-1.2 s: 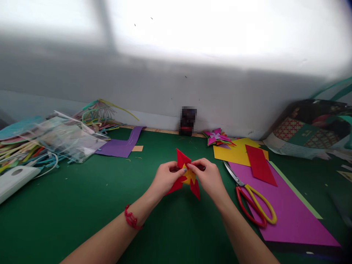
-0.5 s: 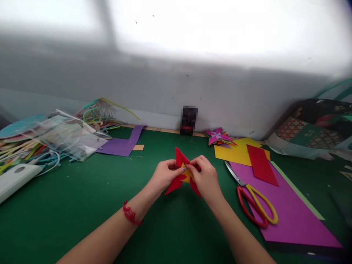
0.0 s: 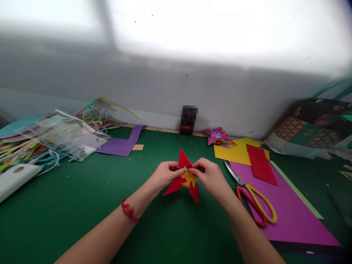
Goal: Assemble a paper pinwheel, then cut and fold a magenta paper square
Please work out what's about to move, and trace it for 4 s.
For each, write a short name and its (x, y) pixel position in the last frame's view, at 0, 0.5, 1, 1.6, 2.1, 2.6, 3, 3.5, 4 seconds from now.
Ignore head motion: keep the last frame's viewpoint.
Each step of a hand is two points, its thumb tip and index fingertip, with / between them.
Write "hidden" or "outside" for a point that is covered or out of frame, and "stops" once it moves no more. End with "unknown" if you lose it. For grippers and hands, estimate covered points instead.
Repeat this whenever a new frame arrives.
red and yellow paper pinwheel: (188, 177) (187, 177) (187, 178) (186, 176) (189, 183) (190, 186) (189, 184) (187, 184) (189, 188)
left hand: (188, 169)/(187, 170) (188, 169)/(187, 170) (186, 170)/(187, 170) (187, 168)/(186, 168) (188, 173)/(189, 172) (186, 168)/(181, 179) (186, 167)/(176, 176) (185, 168)/(174, 176) (186, 171)/(183, 181)
right hand: (192, 168)/(192, 173) (191, 166)/(193, 168) (191, 166)/(193, 171) (189, 166)/(189, 171) (191, 170)/(191, 167) (193, 173)/(193, 180) (189, 173)/(192, 178) (188, 172)/(190, 177) (190, 179)/(192, 182)

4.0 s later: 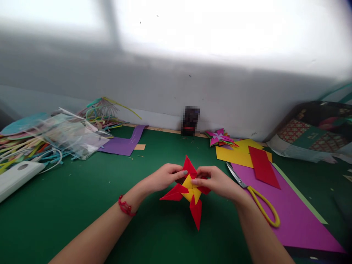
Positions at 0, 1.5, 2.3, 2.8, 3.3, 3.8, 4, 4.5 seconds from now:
red and yellow paper pinwheel: (192, 189) (188, 188) (187, 194) (194, 160) (181, 170) (182, 172) (184, 173) (188, 177)
left hand: (189, 172)/(185, 181) (186, 174)/(187, 181) (188, 176)/(189, 182) (166, 154)/(183, 157) (181, 167)/(187, 173) (175, 156)/(185, 157) (178, 157)/(187, 157) (180, 157)/(182, 157)
right hand: (192, 180)/(194, 183) (189, 180)/(191, 183) (192, 174)/(198, 184) (210, 153)/(210, 163) (195, 163)/(195, 171) (194, 165)/(192, 163) (186, 173)/(182, 169) (186, 172)/(189, 173)

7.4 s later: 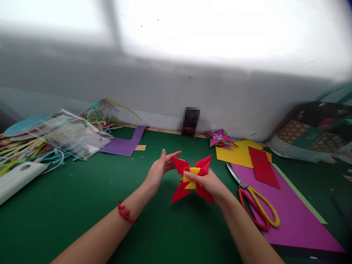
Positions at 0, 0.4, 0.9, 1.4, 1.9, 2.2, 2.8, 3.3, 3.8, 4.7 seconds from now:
red and yellow paper pinwheel: (191, 178) (190, 177) (190, 177) (190, 179) (190, 180) (185, 176) (182, 168) (183, 172) (182, 172) (184, 177)
left hand: (167, 150)/(182, 153) (176, 156)/(175, 160) (175, 156)/(174, 161) (174, 156)/(172, 165) (182, 163)/(180, 169) (180, 160)/(176, 166) (185, 166)/(184, 165) (186, 166)/(180, 171) (185, 168)/(181, 175) (185, 171)/(184, 168)
right hand: (188, 173)/(187, 171) (187, 172)/(190, 173) (186, 173)/(190, 174) (187, 174)/(185, 173) (186, 176)/(184, 174) (191, 171)/(187, 170) (194, 163)/(193, 166) (191, 164)/(194, 171) (190, 163)/(192, 169) (190, 167)/(193, 173)

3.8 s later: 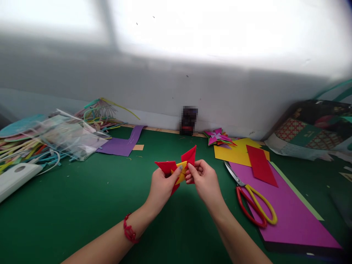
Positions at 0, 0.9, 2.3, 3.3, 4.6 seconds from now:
red and yellow paper pinwheel: (180, 172) (181, 176) (187, 228) (186, 226) (183, 229)
left hand: (182, 167)/(179, 174) (183, 170)/(181, 167) (190, 224)/(189, 209) (191, 225)/(187, 210) (190, 232)/(188, 223)
right hand: (188, 163)/(190, 168) (188, 166)/(191, 172) (202, 221)/(199, 218) (197, 222)/(197, 217) (200, 232)/(200, 232)

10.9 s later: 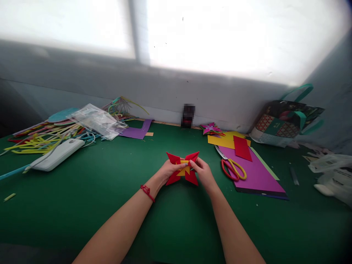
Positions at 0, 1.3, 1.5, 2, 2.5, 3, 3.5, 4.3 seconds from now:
red and yellow paper pinwheel: (184, 168) (184, 168) (184, 168) (186, 171) (181, 160) (185, 156) (178, 156) (182, 191)
left hand: (187, 165)/(187, 161) (187, 166)/(184, 161) (186, 165)/(184, 160) (190, 169)/(187, 164) (181, 154)/(180, 153) (179, 151)/(182, 149) (172, 147)/(176, 146) (189, 170)/(190, 171)
right hand: (192, 160)/(188, 161) (193, 162)/(192, 167) (193, 162)/(192, 168) (201, 156)/(191, 157) (199, 156)/(196, 152) (191, 158)/(188, 161) (187, 169)/(179, 156) (191, 165)/(188, 165)

